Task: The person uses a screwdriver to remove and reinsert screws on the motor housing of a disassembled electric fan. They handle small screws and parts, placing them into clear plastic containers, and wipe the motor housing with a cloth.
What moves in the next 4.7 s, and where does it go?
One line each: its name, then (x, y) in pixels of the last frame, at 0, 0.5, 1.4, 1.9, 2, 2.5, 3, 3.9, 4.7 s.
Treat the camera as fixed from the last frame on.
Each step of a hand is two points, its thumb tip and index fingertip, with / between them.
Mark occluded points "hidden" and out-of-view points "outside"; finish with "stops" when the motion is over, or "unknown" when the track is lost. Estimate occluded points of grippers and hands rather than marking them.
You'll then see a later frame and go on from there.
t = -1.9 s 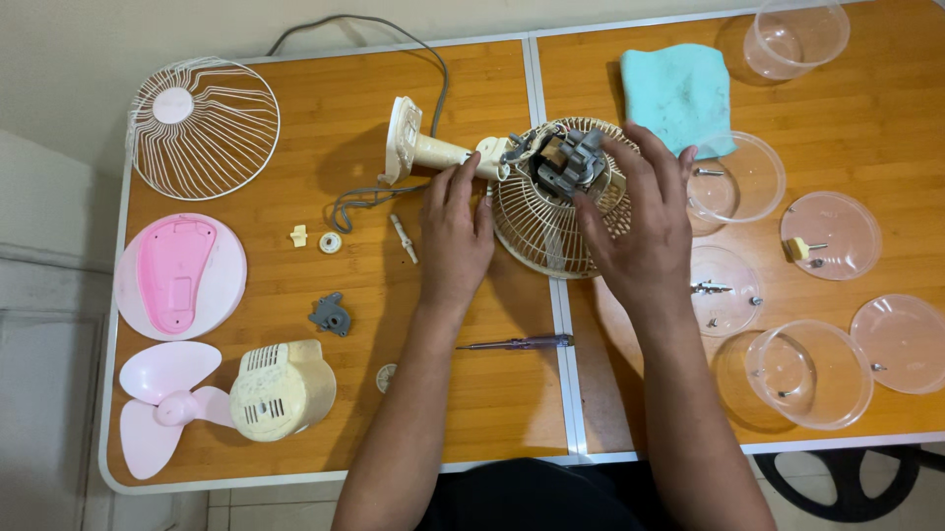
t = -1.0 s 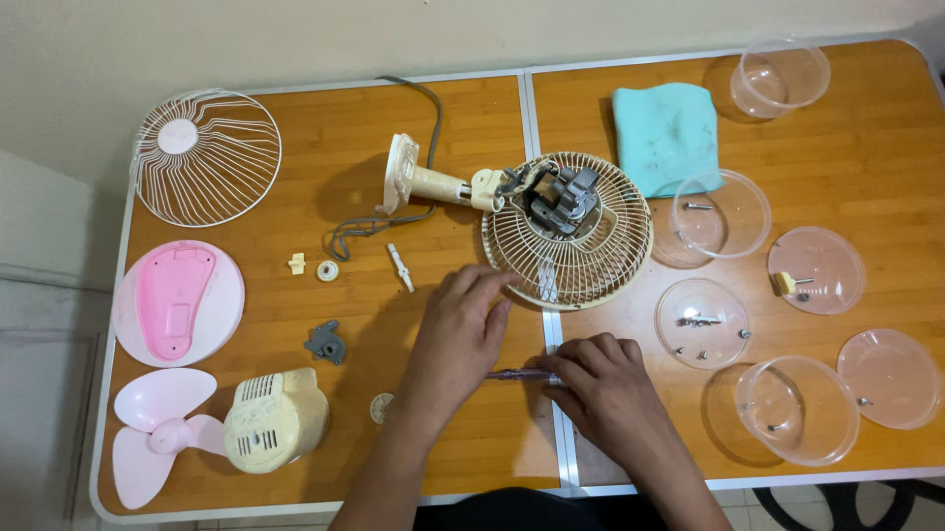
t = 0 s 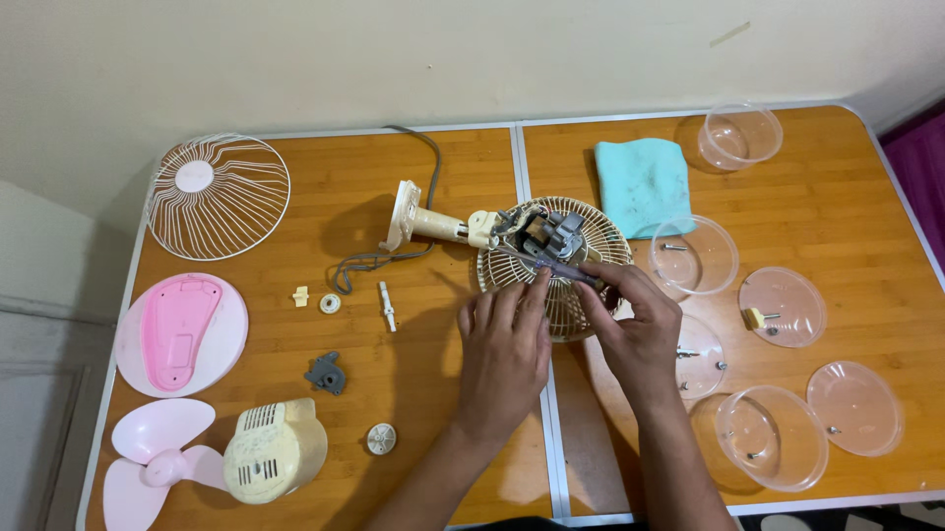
purple-handled screwdriver: (555, 267) (553, 248) (550, 247) (548, 245) (553, 247) (552, 252) (549, 271) (538, 267) (541, 267)
fan body with motor, rear grille and cream stand: (524, 243) (524, 243) (524, 243) (524, 243) (524, 243) (507, 247) (503, 245) (524, 242) (527, 242)
left hand: (545, 325)/(543, 270) (550, 317)/(548, 258) (548, 312)/(544, 256) (547, 277)/(545, 233) (547, 274)/(550, 229) (552, 274)/(545, 240) (559, 313)/(537, 253) (482, 254)/(466, 227) (471, 239)/(466, 187)
right hand: (579, 287)/(587, 263) (584, 268)/(588, 246) (582, 267)/(584, 241) (577, 263)/(572, 236) (575, 263)/(573, 233) (581, 261)/(588, 243) (569, 287)/(578, 270) (565, 298)/(574, 281) (568, 296)/(579, 281)

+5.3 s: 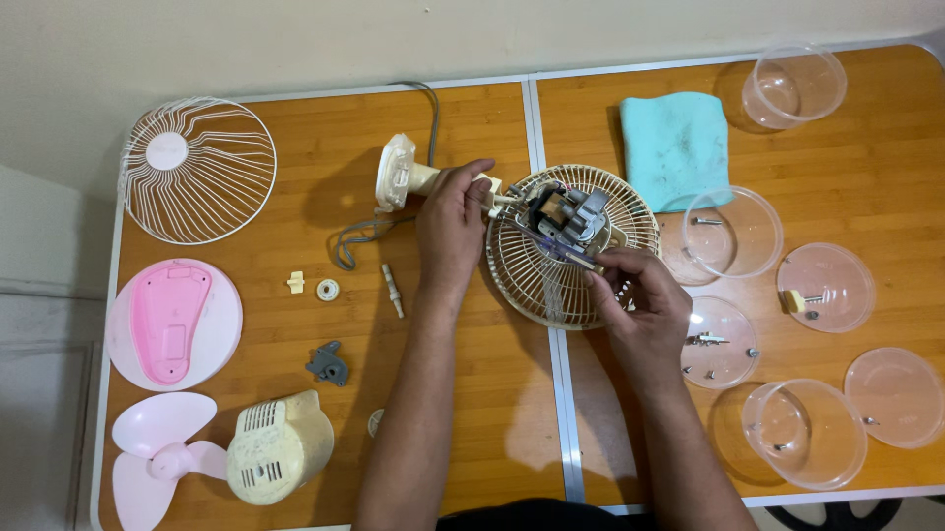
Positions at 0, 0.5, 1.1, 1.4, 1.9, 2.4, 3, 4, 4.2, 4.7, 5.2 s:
left hand: (488, 184)/(489, 166) (493, 179)/(491, 177) (492, 195)/(486, 196) (488, 192)/(482, 190) (486, 206)/(477, 195) (495, 249)/(483, 188) (486, 245)/(481, 195) stops
right hand: (589, 276)/(602, 258) (625, 261)/(629, 237) (622, 263)/(623, 244) (616, 263)/(617, 240) (610, 258)/(614, 237) (610, 254)/(617, 232) (619, 251)/(616, 231) (623, 251)/(637, 228) (629, 251)/(636, 234) (624, 259)/(634, 240) (624, 260)/(636, 240)

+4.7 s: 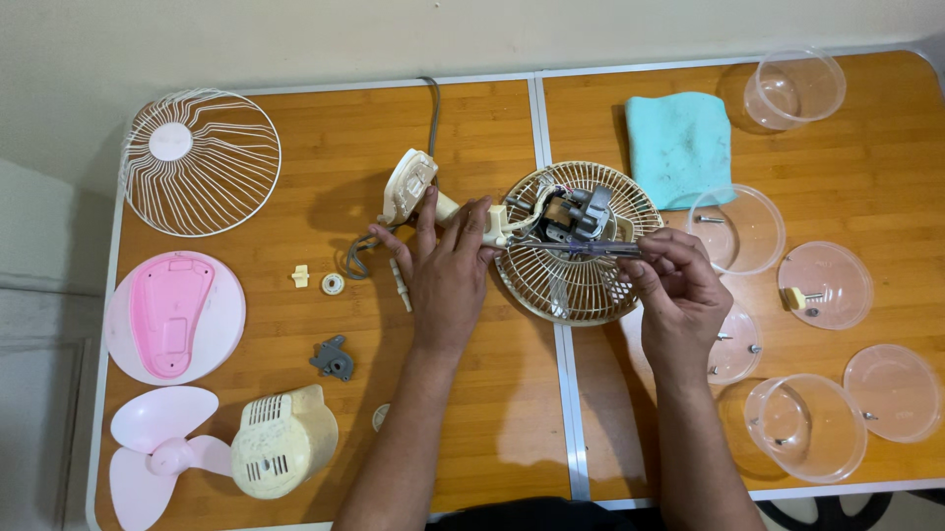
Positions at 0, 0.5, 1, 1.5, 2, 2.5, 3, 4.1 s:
right hand: (634, 265)/(645, 247) (634, 266)/(646, 247) (627, 263)/(648, 243) (614, 263)/(624, 237) (624, 264)/(649, 246) (625, 262)/(641, 246) (633, 261)/(647, 240) (651, 252)/(665, 237)

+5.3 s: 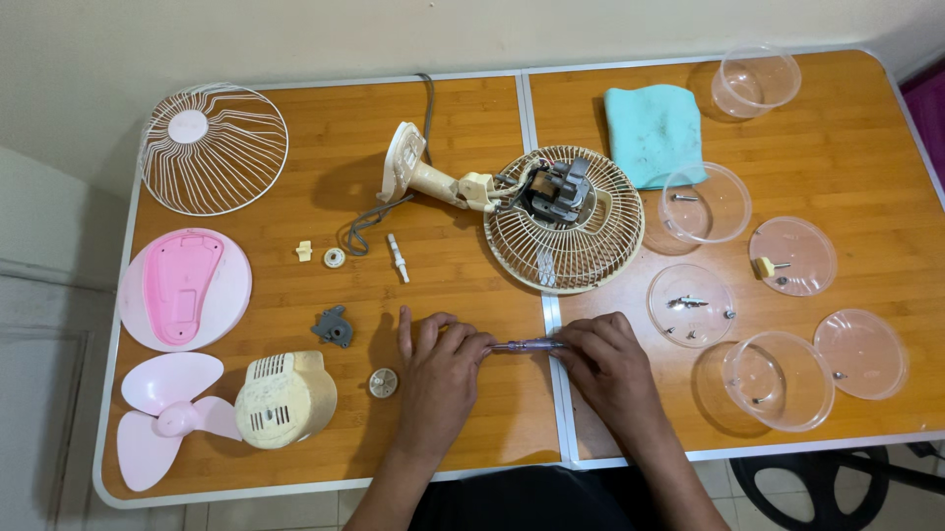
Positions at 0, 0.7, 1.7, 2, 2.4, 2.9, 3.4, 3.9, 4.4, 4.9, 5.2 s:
left hand: (486, 354)/(491, 343) (489, 278)/(484, 249) (497, 224)/(487, 216) (500, 225)/(488, 222) (486, 226)/(481, 202) (478, 213)/(480, 171) (484, 214)/(483, 174) stops
right hand: (556, 353)/(557, 332) (542, 272)/(542, 248) (513, 213)/(509, 205) (513, 217)/(512, 210) (503, 218)/(507, 206) (504, 214)/(504, 200) (503, 212)/(514, 205) (502, 209)/(506, 202) stops

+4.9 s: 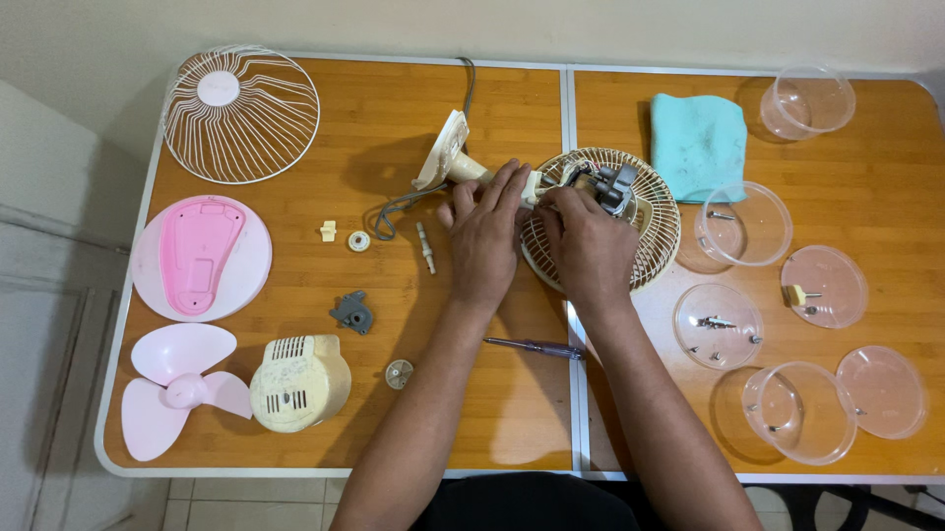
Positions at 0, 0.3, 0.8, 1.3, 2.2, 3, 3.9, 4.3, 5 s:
thin metal link arm with screw: hidden hidden hidden hidden (538, 196) (541, 197) (628, 298) (803, 347) outside
left hand: (520, 209)/(525, 166) (522, 212)/(527, 167) (525, 207)/(528, 164) (530, 212)/(528, 180) (531, 208)/(535, 197) (531, 207)/(540, 199) (605, 306)/(605, 288) (740, 356)/(740, 334) outside
right hand: (538, 207)/(549, 200) (542, 204)/(545, 201) (541, 205)/(548, 200) (542, 208)/(550, 197) (545, 207)/(547, 196) (542, 210)/(548, 203) (619, 324)/(618, 300) (750, 376)/(760, 351) outside

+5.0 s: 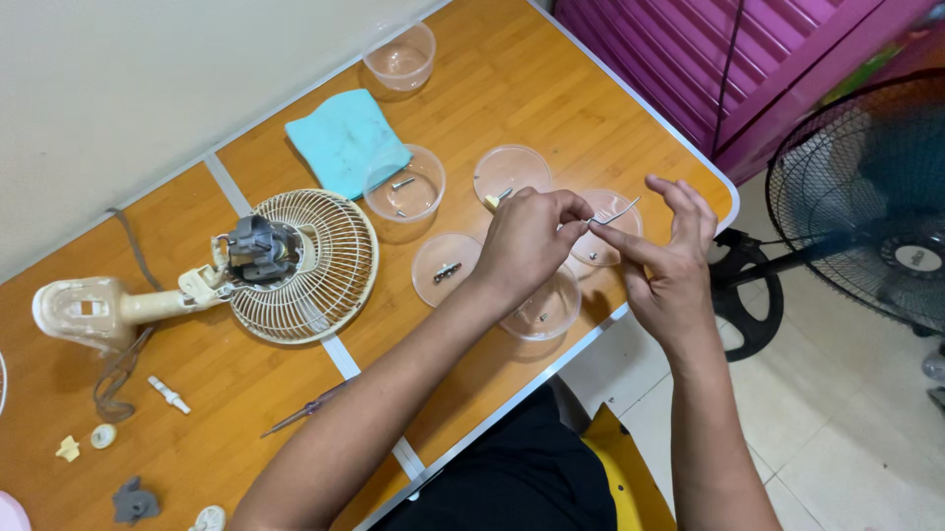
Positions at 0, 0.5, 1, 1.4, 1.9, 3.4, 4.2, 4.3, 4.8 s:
fan body with motor, rear grille and cream stand: (245, 268) (245, 268) (245, 268) (245, 268) (245, 268) (222, 275) (218, 264) stops
thin metal link arm with screw: (613, 215) (618, 219) (611, 224) (595, 226) hidden (500, 259) stops
left hand: (586, 221)/(585, 214) (585, 213)/(592, 216) (575, 225)/(581, 223) (570, 208)/(580, 206) (400, 300)/(404, 282) (166, 293)/(134, 271) (150, 257)/(140, 229) (156, 259)/(144, 230) (185, 274)/(120, 239)
right hand: (626, 254)/(598, 229) (595, 260)/(596, 229) (582, 264)/(587, 229) (585, 263)/(592, 222) (514, 288)/(506, 247) (223, 279)/(210, 219) (205, 283)/(227, 232) (201, 286)/(227, 235) (251, 261)/(234, 222)

